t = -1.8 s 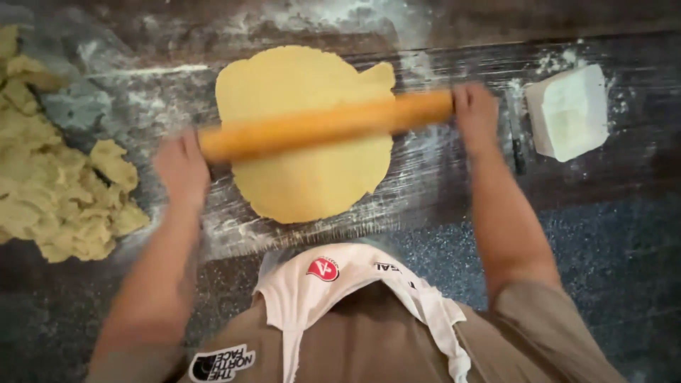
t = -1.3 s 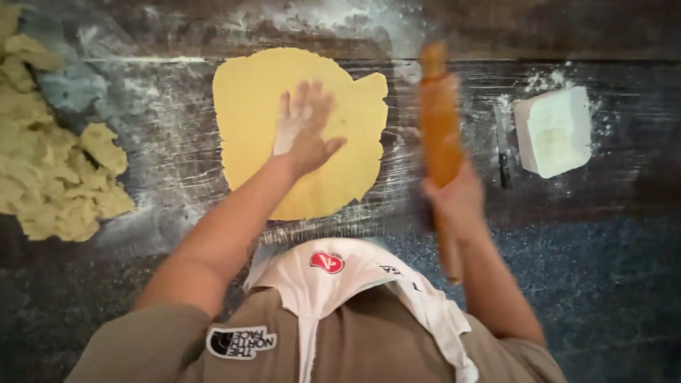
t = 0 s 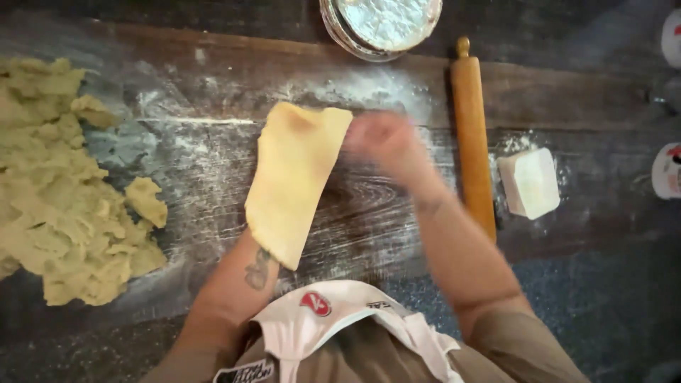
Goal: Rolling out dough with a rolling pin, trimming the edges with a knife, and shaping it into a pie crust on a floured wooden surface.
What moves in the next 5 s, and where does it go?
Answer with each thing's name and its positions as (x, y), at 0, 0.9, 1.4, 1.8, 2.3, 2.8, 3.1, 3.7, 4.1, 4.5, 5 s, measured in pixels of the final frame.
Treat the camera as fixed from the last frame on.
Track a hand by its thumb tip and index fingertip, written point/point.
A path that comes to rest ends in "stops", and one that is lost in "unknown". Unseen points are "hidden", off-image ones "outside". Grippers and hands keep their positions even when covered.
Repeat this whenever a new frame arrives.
rolled dough sheet (pie crust): (295, 176) (232, 171) (337, 191) (331, 195) (329, 192) (337, 187) (340, 186) (349, 198) (344, 193) (328, 185) (324, 170)
foil pie tin: (385, 13) (371, 179) hidden hidden hidden hidden hidden hidden hidden hidden hidden
left hand: (309, 132)/(324, 113) (359, 175)/(348, 138) (366, 198)/(359, 174) (286, 167)/(282, 170) (250, 143)/(291, 161) (228, 105)/(299, 119) (256, 111)/(300, 131) (285, 115)/(314, 127) (287, 132)/(311, 141) (243, 170)/(264, 171) (240, 167)/(258, 161)
right hand: (346, 144)/(345, 135) (412, 198)/(415, 189) (383, 195)/(384, 195) (395, 198)/(400, 189) (297, 224)/(300, 186) (310, 200)/(312, 168) (311, 195)/(311, 162) (312, 190)/(318, 155) (306, 209)/(309, 172) (294, 212)/(294, 167) (347, 180)/(344, 157)

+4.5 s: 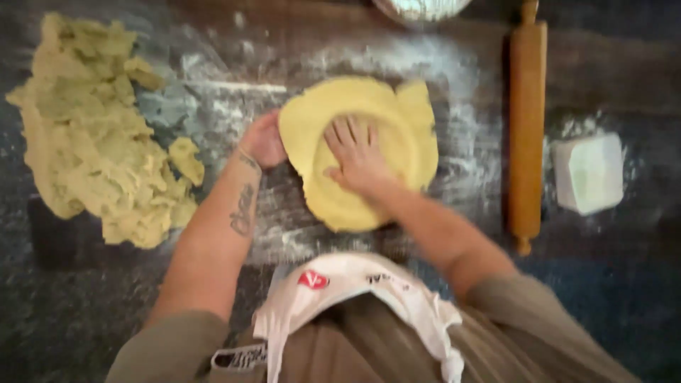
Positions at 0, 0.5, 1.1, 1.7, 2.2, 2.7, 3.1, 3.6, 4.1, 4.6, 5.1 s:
rolled dough sheet (pie crust): (362, 154) (360, 140) (362, 134) (361, 140) (356, 141) (347, 146) (350, 141) (348, 144) (352, 138) stops
black-handled knife: hidden hidden (545, 183) (504, 251) (390, 200) (332, 191) (323, 186) (330, 199) (335, 195) (346, 207) (352, 212)
left hand: (280, 133)/(299, 135) (276, 129)/(293, 124) (309, 157)/(302, 153) (317, 174)/(312, 172) (311, 174)/(312, 174) (304, 179)/(310, 179) (309, 178)/(312, 178) (307, 181)/(309, 183) (324, 197)/(326, 195) (323, 198)/(326, 195) (305, 198)/(305, 191)
right hand: (325, 177)/(328, 132) (379, 148)/(379, 123) (539, 205)/(546, 200) (496, 268)/(497, 239) (400, 206)/(397, 199) (336, 194)/(333, 190) (322, 189)/(322, 184) (330, 203)/(333, 198) (334, 200)/(334, 193) (347, 214)/(344, 208) (348, 215)/(348, 212)

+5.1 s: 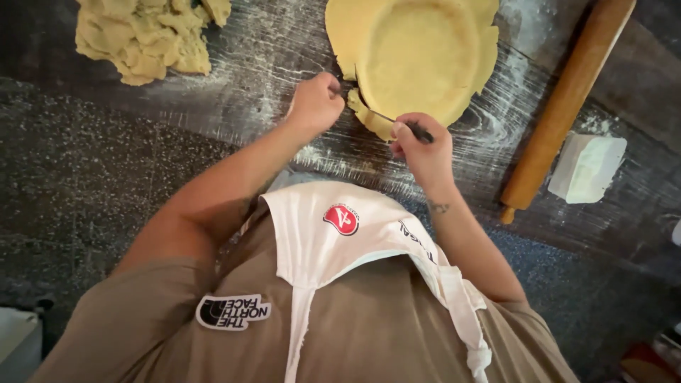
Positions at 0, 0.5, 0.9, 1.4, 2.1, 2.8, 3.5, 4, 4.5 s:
black-handled knife: (402, 124) (408, 127) (417, 129) (432, 134) (444, 136) (465, 136) (480, 122) (492, 105) (508, 73)
left hand: (339, 98)/(338, 92) (427, 102)/(448, 52) (425, 104)/(445, 53) (426, 104)/(445, 52) (426, 106)/(447, 52) (427, 106)/(447, 53) (426, 105)/(445, 53) (427, 103)/(447, 51) (429, 102)/(454, 49)
right hand: (397, 126)/(397, 123) (399, 122)/(395, 120) (409, 126)/(405, 124) (430, 129)/(419, 128) (439, 136)/(433, 133) (455, 128)/(454, 129) (476, 118)/(471, 117) (488, 110)/(487, 104) (505, 75)/(500, 75)

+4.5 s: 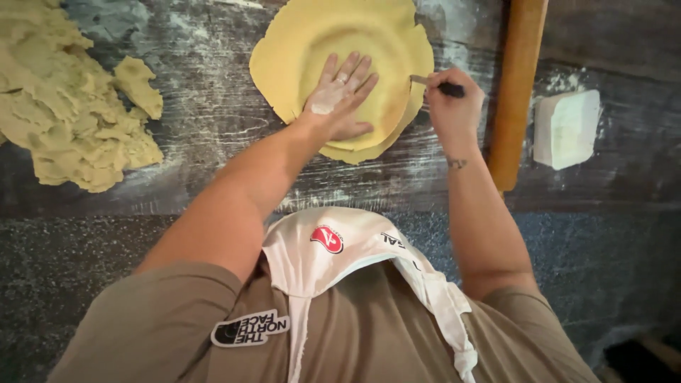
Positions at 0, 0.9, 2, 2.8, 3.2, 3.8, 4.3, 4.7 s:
rolled dough sheet (pie crust): (352, 83) (349, 87) (329, 112) (302, 119) (298, 126) (291, 133) (290, 133) (332, 119)
black-handled knife: (436, 84) (423, 40) (380, 47) (347, 52) (313, 64) (207, 25) (230, 34) (230, 34)
left hand: (375, 128)/(382, 73) (386, 101)/(358, 54) (346, 146)/(359, 90) (346, 134)/(332, 78) (332, 151)/(329, 98) (316, 169)/(333, 118) (253, 145)/(242, 140) (293, 125)/(281, 99)
right hand: (435, 86)/(429, 89) (426, 47)/(419, 47) (381, 56)/(375, 59) (340, 64)/(334, 69) (305, 78)/(304, 84) (218, 49)/(212, 40) (341, 94)/(332, 103) (409, 86)/(362, 98)

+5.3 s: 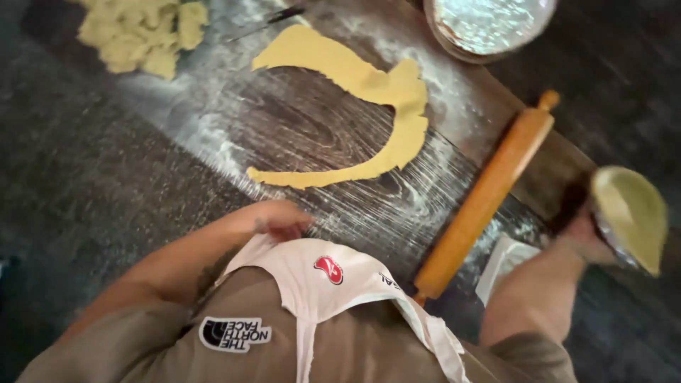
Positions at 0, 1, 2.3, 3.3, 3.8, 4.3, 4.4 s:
strip of dough trimmings: (402, 90) (402, 90) (402, 90) (375, 78) (326, 85) hidden hidden
lump of dough: hidden (153, 60) (152, 98) (322, 107) (305, 113) (308, 125) (307, 119)
left hand: (312, 220)/(304, 232) (152, 98)/(133, 44) (160, 117)/(159, 104) (293, 95)/(295, 70) (311, 74)/(310, 41) (294, 124)/(297, 106) (293, 128)/(292, 95)
right hand: (646, 260)/(648, 211) (165, 91)/(148, 48) (150, 108)/(143, 100) (389, 93)/(384, 98) (317, 149)/(352, 112) (303, 143)/(330, 104) (305, 135)/(325, 103)

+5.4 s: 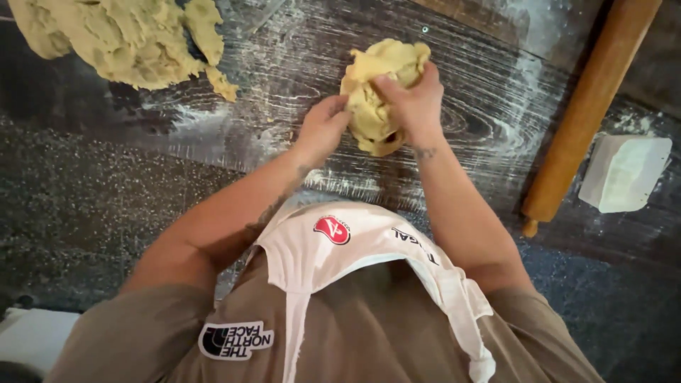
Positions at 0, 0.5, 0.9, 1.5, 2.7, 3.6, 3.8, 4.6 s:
lump of dough: (381, 96) (366, 86) (394, 120) (410, 124) (392, 129) (384, 108) (394, 94) (399, 116)
left hand: (347, 116)/(353, 102) (344, 71)/(349, 5) (393, 149)/(397, 101) (426, 110)/(435, 102) (416, 116)/(419, 94) (423, 125)/(427, 94) (432, 107)/(436, 80) (404, 167)/(417, 131)
right hand: (377, 76)/(410, 66) (368, 68)/(374, 46) (377, 153)/(394, 137) (411, 154)/(425, 112) (414, 103)/(411, 101) (403, 113)/(411, 101) (420, 91)/(421, 90) (404, 157)/(408, 143)

